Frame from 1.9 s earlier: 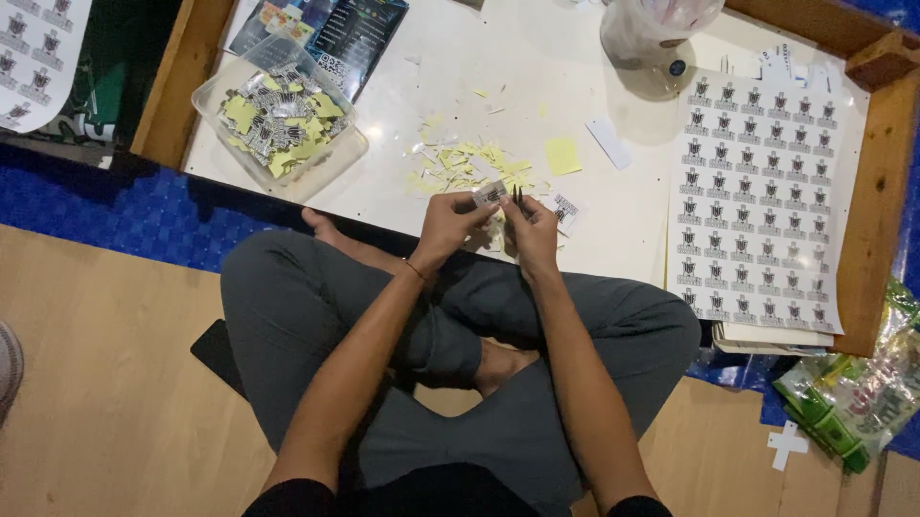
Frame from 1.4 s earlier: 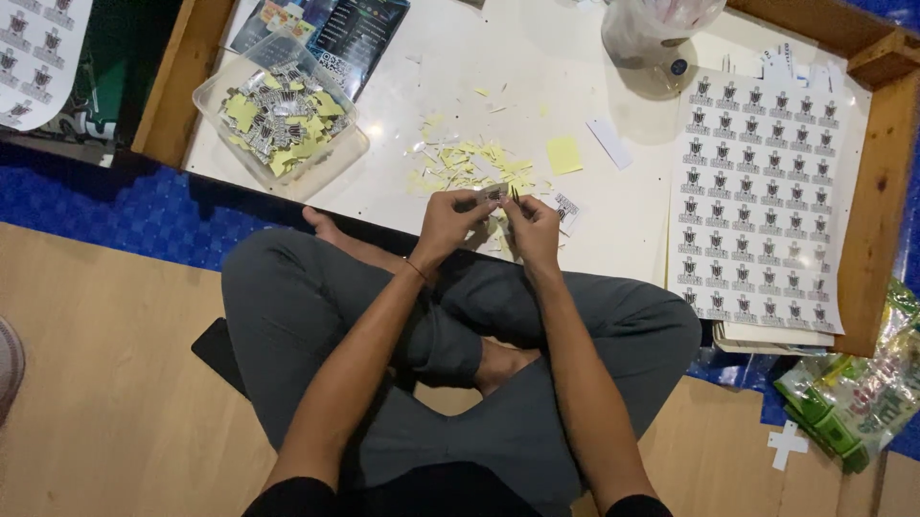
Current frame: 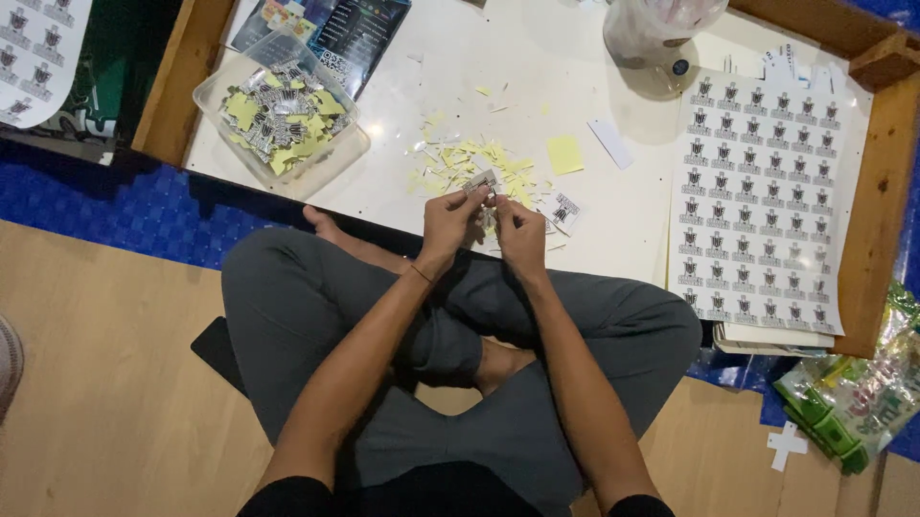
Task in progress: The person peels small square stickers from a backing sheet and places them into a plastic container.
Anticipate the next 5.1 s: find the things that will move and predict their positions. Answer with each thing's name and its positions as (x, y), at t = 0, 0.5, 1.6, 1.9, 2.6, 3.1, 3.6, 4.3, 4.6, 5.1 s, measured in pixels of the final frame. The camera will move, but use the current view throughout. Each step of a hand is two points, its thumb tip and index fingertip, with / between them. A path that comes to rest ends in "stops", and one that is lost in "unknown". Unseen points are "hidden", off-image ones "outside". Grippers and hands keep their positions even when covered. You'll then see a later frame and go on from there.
small square printed sticker: (482, 184) (481, 184) (496, 183) (484, 174) (490, 178) (487, 177) (509, 180) (490, 182) stops
small dark snips: (496, 203) (495, 203) (516, 202) (506, 196) (497, 202) (495, 203) (532, 192) (515, 198) (501, 202) (498, 203)
left hand: (486, 189)/(487, 205) (485, 190)/(486, 203) (493, 193)/(492, 191) (481, 183)/(479, 181) (484, 190)/(485, 188) (481, 186)/(481, 184) (498, 199)/(496, 188) (490, 190)/(489, 187) stops
right hand: (501, 193)/(486, 216) (499, 195)/(485, 211) (505, 196)/(502, 198) (512, 193)/(494, 202) (501, 192)/(494, 226) (494, 196)/(487, 216) (517, 190)/(515, 196) (506, 191)/(498, 196) (503, 195)/(489, 208) (497, 192)/(499, 232)

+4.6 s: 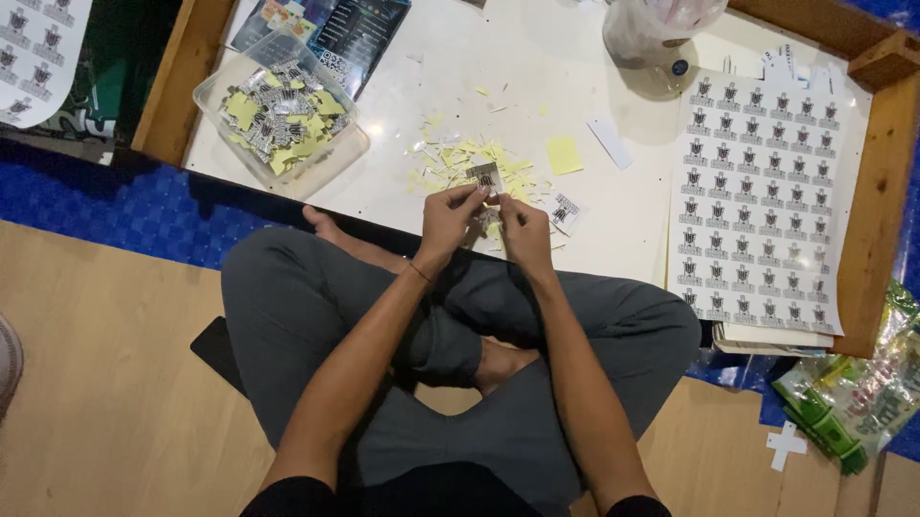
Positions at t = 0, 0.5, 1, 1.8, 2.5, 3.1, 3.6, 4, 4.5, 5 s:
small square printed sticker: (484, 180) (486, 182) (484, 179) (504, 183) (490, 173) (500, 178) (501, 179) (502, 179) (511, 181) (501, 184)
small dark snips: (500, 203) (497, 203) (496, 202) (522, 201) (501, 200) (497, 203) (498, 202) (497, 204) (527, 202) (520, 203)
right hand: (502, 196)/(488, 208) (496, 192)/(498, 232) (495, 191)/(491, 226) (506, 194)/(506, 197) (509, 198)/(491, 203) (505, 194)/(497, 222) (501, 194)/(495, 226) (500, 198)/(490, 216) (512, 194)/(511, 194) (504, 197)/(505, 197)

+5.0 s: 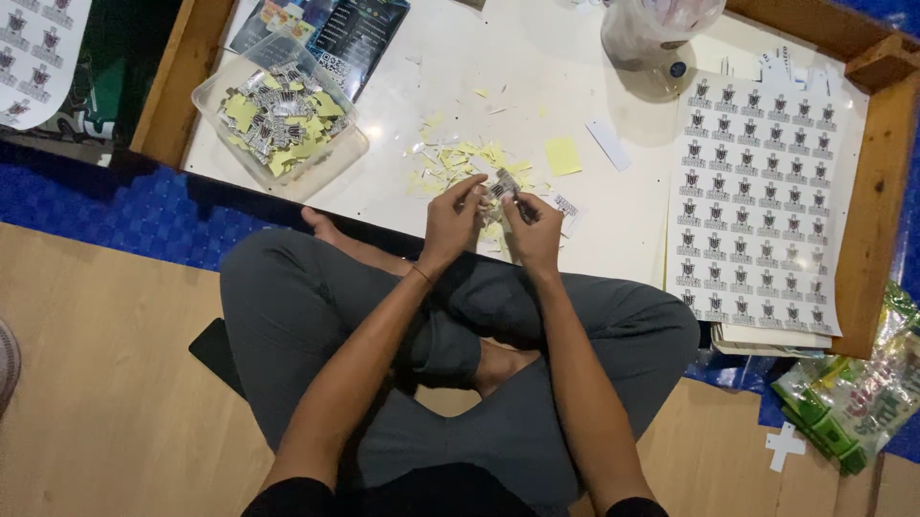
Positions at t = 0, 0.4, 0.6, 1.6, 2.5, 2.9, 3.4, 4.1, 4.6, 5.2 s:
small square printed sticker: (500, 185) (490, 185) (482, 180) stops
small dark snips: (519, 204) (512, 197) (501, 201) stops
right hand: (503, 198)/(504, 198) (508, 189)/(499, 199) (506, 187)/(496, 221) (498, 191)/(494, 230) (499, 197)/(490, 218) (500, 196)/(487, 214) (501, 195)/(486, 215) (502, 195)/(498, 228) stops

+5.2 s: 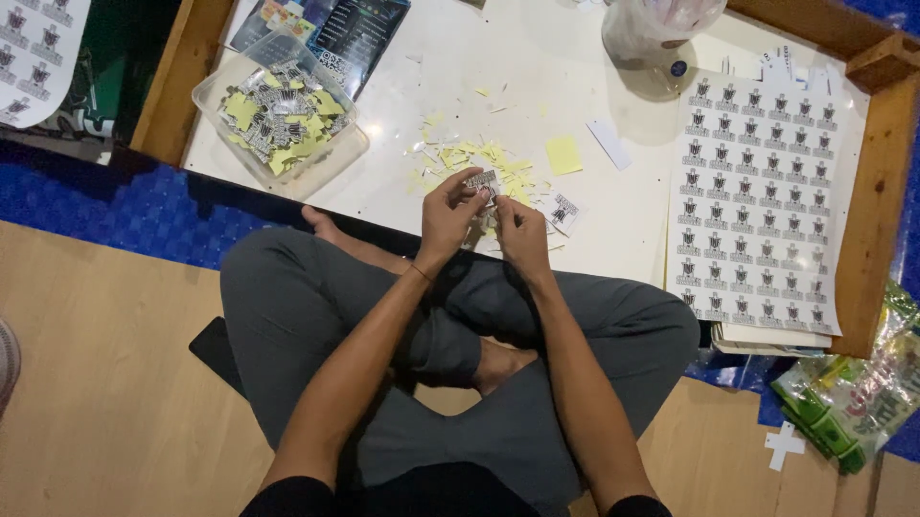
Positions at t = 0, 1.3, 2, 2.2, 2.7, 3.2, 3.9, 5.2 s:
small square printed sticker: (482, 185) (485, 188) (486, 189) (484, 188) (483, 186) (500, 196) (487, 181) (489, 183)
small dark snips: (497, 204) (500, 206) (499, 205) (498, 204) (496, 205) (525, 198) (506, 202) (496, 203)
left hand: (490, 194)/(481, 167) (490, 194)/(480, 173) (491, 195)/(479, 174) (490, 196)/(478, 174) (489, 194)/(476, 172) (491, 199)/(490, 162) (485, 185)/(485, 189) (483, 185)/(483, 188)
right hand: (502, 195)/(501, 230) (502, 194)/(499, 226) (499, 192)/(493, 228) (501, 192)/(494, 227) (499, 195)/(494, 228) (515, 195)/(514, 196) (515, 192)/(496, 207) (504, 197)/(489, 213)

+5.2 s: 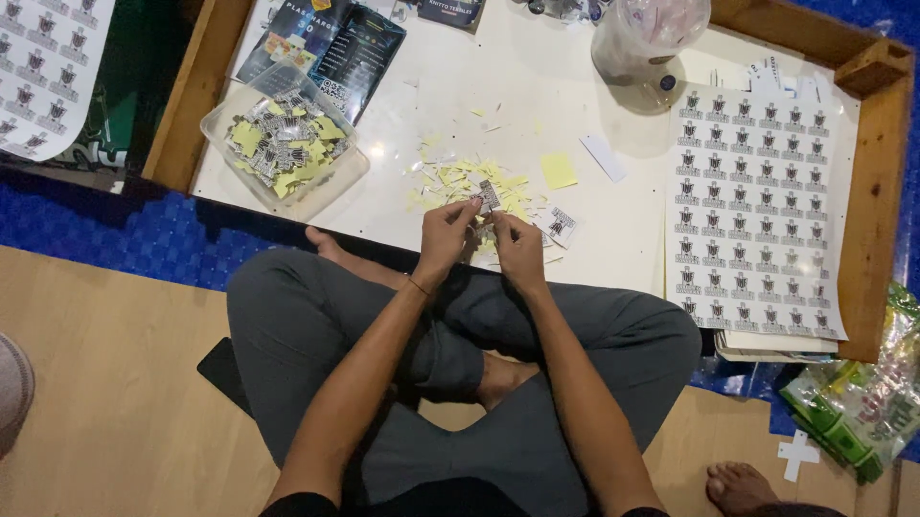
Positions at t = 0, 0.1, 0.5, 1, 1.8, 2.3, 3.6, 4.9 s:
small square printed sticker: (484, 198) (484, 199) (483, 194) (490, 211) (497, 221) (499, 220) (485, 220) (493, 199)
small dark snips: (492, 217) (492, 217) (494, 217) (510, 212) (501, 209) (504, 206) (513, 213) (518, 213)
left hand: (479, 200)/(479, 203) (476, 201)/(478, 205) (474, 198)/(477, 202) (494, 217)/(487, 197) (495, 218)/(491, 213) (504, 221)/(498, 215) (484, 202)/(484, 207) (493, 207)/(489, 210)
right hand: (499, 211)/(485, 227) (496, 210)/(484, 225) (500, 210)/(493, 214) (497, 213)/(498, 213) (502, 202)/(483, 222) (510, 201)/(487, 199) (497, 214)/(497, 221) (499, 211)/(502, 225)

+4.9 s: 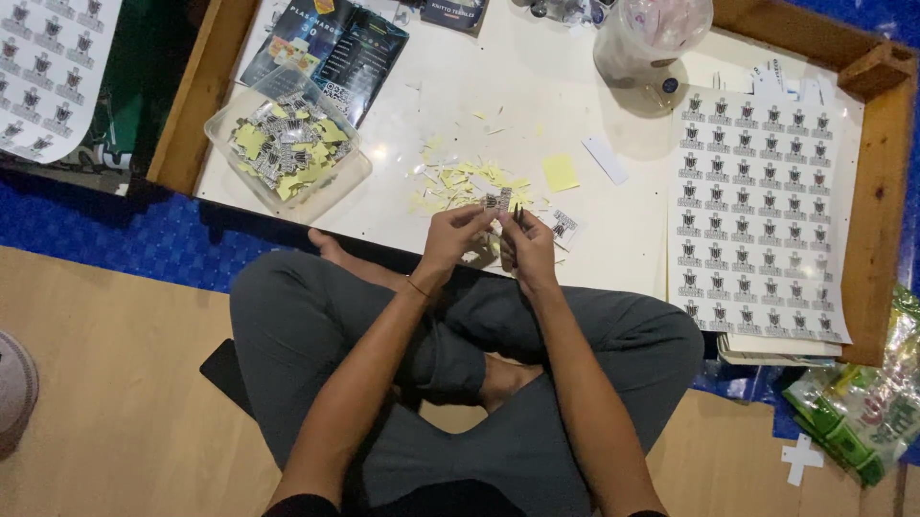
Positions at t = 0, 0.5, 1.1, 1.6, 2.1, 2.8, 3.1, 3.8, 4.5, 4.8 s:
small square printed sticker: (494, 201) (489, 202) (476, 199) stops
small dark snips: (519, 215) (513, 215) (507, 215) (488, 220) stops
left hand: (495, 209)/(490, 212) (494, 217)/(490, 220) (485, 205)/(482, 218) (470, 202)/(472, 210) (475, 204)/(476, 217) (475, 204)/(478, 218) (475, 205)/(477, 218) (477, 205)/(477, 220) stops
right hand: (500, 214)/(503, 227) (498, 214)/(499, 218) (515, 210)/(493, 215) (497, 215)/(477, 221) (498, 215)/(483, 236) (491, 209)/(480, 232) (493, 206)/(479, 231) (499, 214)/(484, 233) (492, 214)/(490, 242) (494, 214)/(484, 228)

